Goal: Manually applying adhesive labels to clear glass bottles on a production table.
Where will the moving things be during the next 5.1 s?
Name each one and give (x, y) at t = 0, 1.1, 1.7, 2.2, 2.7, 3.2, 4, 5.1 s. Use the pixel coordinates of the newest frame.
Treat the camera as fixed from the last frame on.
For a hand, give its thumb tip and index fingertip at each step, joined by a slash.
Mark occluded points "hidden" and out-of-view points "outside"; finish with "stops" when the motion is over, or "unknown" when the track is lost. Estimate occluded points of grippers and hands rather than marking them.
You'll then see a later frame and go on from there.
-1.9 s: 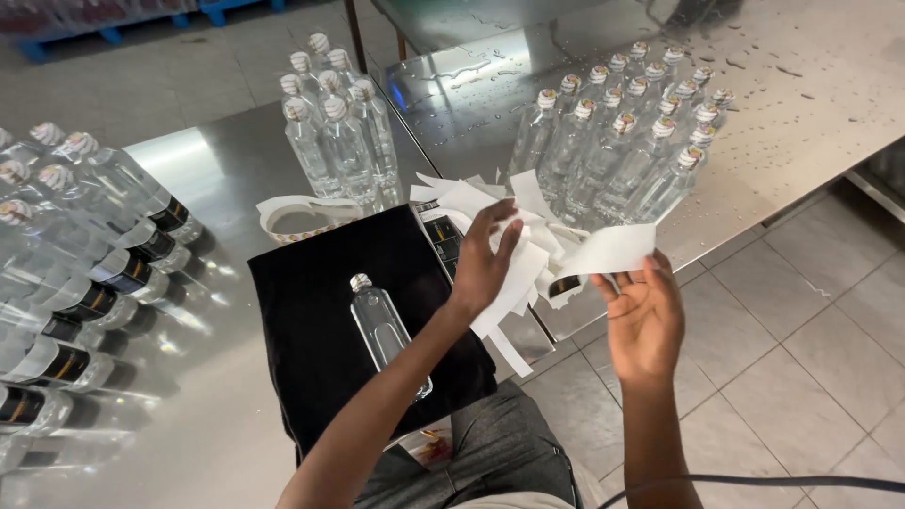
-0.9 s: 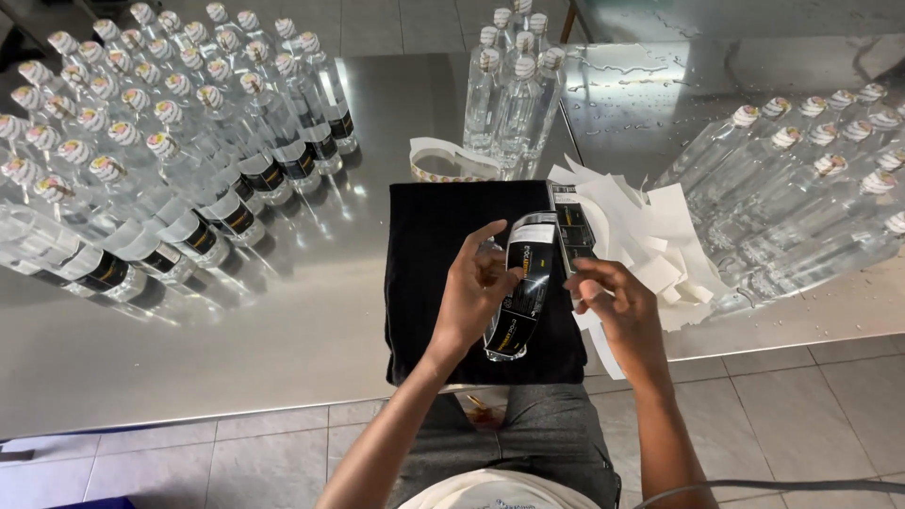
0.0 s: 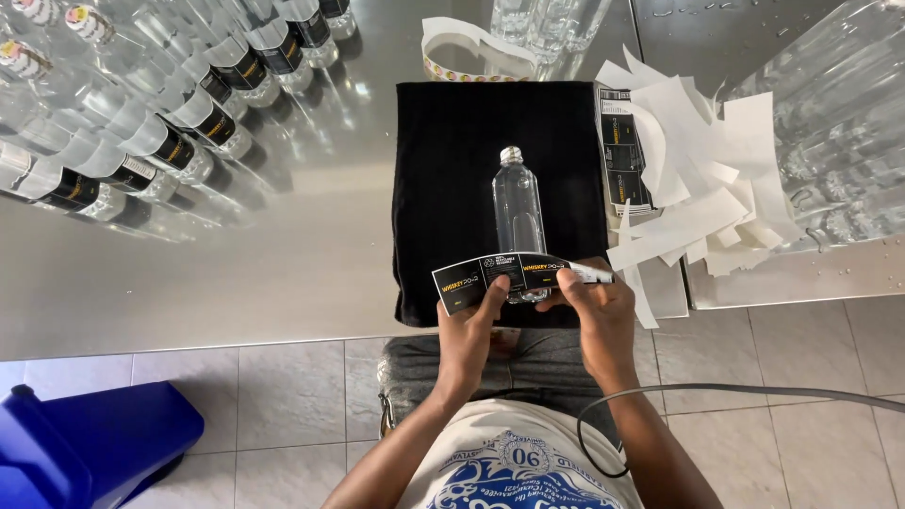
clear glass bottle with white cap: (519, 223) (519, 223) (519, 223) (521, 223) (473, 265) (462, 276) (572, 214) (586, 400)
black and gold bottle label: (518, 276) (515, 261) (525, 263) (516, 261) (527, 295) (504, 310) (533, 249) (560, 330)
left hand: (508, 277)/(502, 302) (501, 269)/(497, 280) (503, 267)/(498, 246) (517, 265)/(507, 266) (426, 241)/(416, 197) (468, 252)/(431, 231) (594, 250)/(522, 145) (562, 326)/(562, 286)
right hand: (565, 267)/(560, 280) (554, 264)/(560, 247) (550, 263)/(552, 250) (542, 279)/(587, 238) (547, 306)/(567, 217) (485, 311)/(513, 249) (534, 244)/(585, 176) (552, 429)/(597, 416)

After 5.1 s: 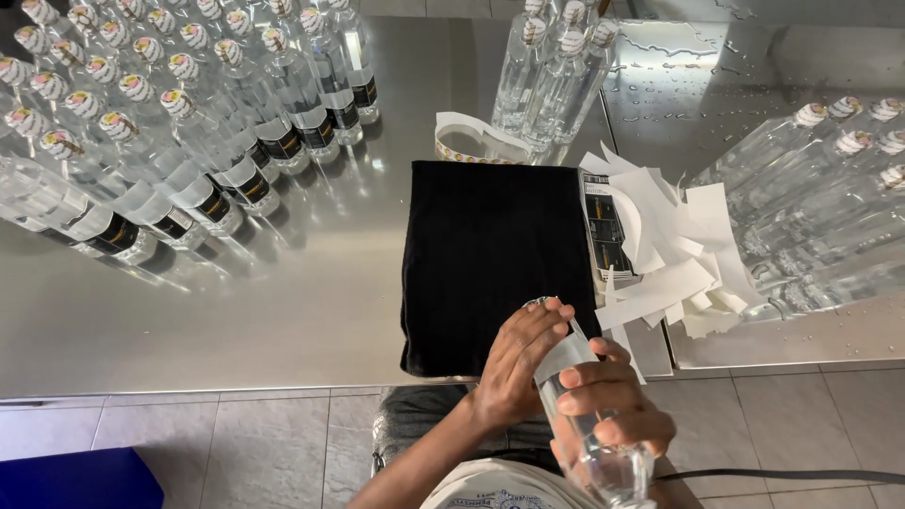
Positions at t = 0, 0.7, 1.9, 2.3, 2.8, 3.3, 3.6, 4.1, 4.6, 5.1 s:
clear glass bottle with white cap: (591, 413) (531, 397) (253, 141) (301, 94) stops
clear glass bottle with white cap: hidden hidden hidden (810, 179) (778, 178) (734, 137) (543, 260) (523, 280) stops
black and gold bottle label: (564, 362) (503, 353) (272, 164) (315, 130) stops
left hand: (565, 364)/(563, 327) (526, 369)/(507, 302) (290, 186)/(284, 210) (364, 230)/(358, 254) (471, 323)/(463, 299) (426, 340)/(418, 378) (405, 356)/(406, 388) (427, 348)/(453, 337) (440, 361)/(446, 355) (443, 380)/(456, 422)
right hand: (560, 455)/(600, 438) (507, 425)/(534, 387) (552, 345)/(556, 290) (803, 197)/(862, 173) (728, 156)/(793, 127) (716, 126)/(811, 75) (522, 208)/(545, 215) (510, 247)/(531, 212) (865, 279)/(868, 271) (604, 262)/(600, 251)

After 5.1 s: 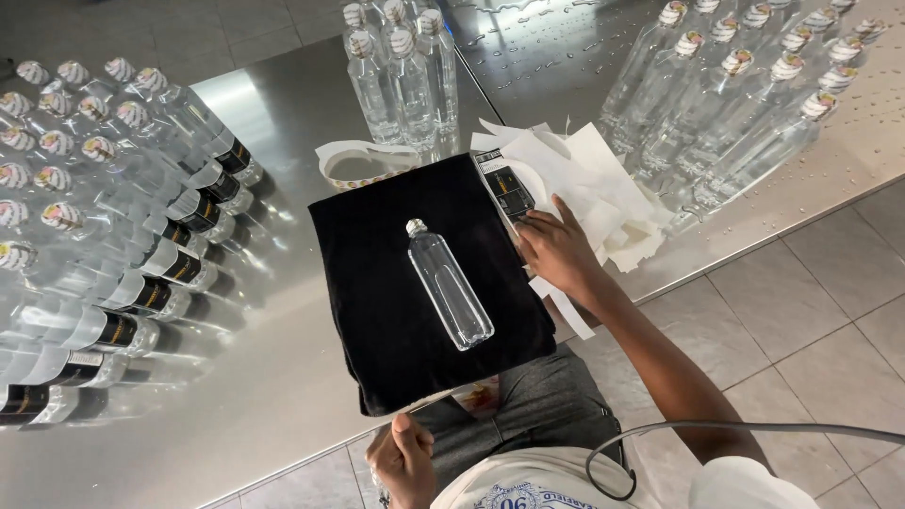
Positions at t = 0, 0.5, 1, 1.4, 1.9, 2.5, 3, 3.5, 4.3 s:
black and gold bottle label: (512, 198) (525, 189) (530, 208) (471, 309) (465, 330) (483, 351) (472, 360) (485, 353) (572, 339)
black and gold label with barcode: hidden (517, 206) (494, 211) (507, 211) stops
white label backing paper: hidden (525, 188) (529, 207) (471, 309) (465, 330) (484, 351) (473, 364) (485, 353) (566, 336)
left hand: (399, 420)/(431, 451) (417, 404)/(446, 430) (438, 364)/(470, 367) (391, 322)/(393, 307) (448, 344)/(444, 326) (440, 349)/(440, 330) (462, 346)/(434, 309) (476, 429)/(479, 367) (562, 316)/(573, 310)
right hand: (525, 237)/(518, 227) (566, 194)/(568, 191) (579, 210)/(586, 204) (534, 299)/(539, 289) (454, 346)/(455, 314) (507, 317)/(503, 313) (510, 338)/(497, 320) (522, 339)/(522, 329) (584, 331)/(576, 325)

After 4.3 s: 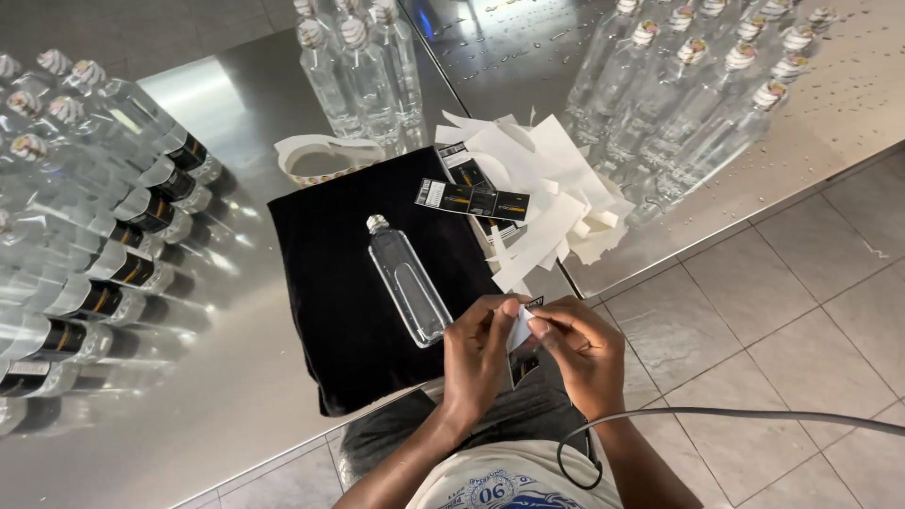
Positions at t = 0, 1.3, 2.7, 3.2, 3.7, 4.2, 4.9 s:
black and gold bottle label: (525, 331) (643, 251) (411, 307) (408, 306) (412, 309) stops
white label backing paper: (519, 328) (587, 222) hidden hidden hidden hidden hidden
left hand: (512, 308)/(526, 302) (572, 209)/(578, 181) (420, 359)/(422, 354) (399, 316)/(396, 314) (402, 323)/(395, 313) (403, 325)/(395, 315) (406, 325)/(400, 322)
right hand: (535, 323)/(528, 316) (693, 255)/(685, 247) (440, 295)/(447, 296) (441, 283)/(445, 288) (441, 284)/(447, 279) (440, 288)/(445, 280) (447, 289)/(451, 288)

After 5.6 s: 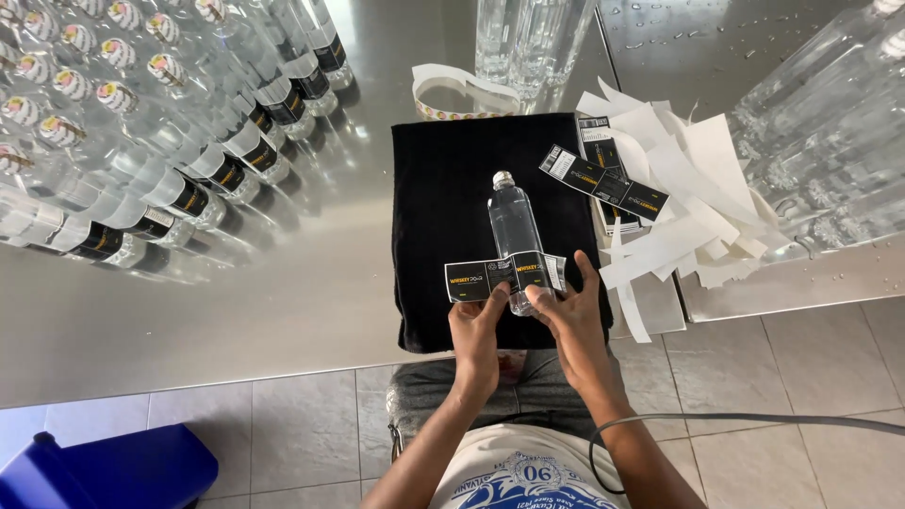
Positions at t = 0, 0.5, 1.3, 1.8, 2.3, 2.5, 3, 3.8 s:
clear glass bottle with white cap: (518, 243) (489, 265) (470, 293) (564, 251) (588, 273) (549, 284) (437, 253) (245, 101)
black and gold bottle label: (506, 276) (532, 312) (517, 332) (490, 294) (509, 266) (488, 302) (415, 278) (246, 129)
left hand: (512, 286)/(507, 277) (439, 291)/(410, 219) (481, 277)/(442, 247) (571, 316)/(496, 240) (528, 303)/(501, 270) (517, 304)/(487, 258) (456, 292)/(420, 252) (268, 301)/(295, 261)
right hand: (528, 291)/(578, 255) (548, 348)/(586, 245) (495, 350)/(501, 279) (516, 277)/(575, 208) (547, 280)/(592, 244) (500, 309)/(536, 256) (400, 309)/(398, 237) (244, 155)/(263, 82)

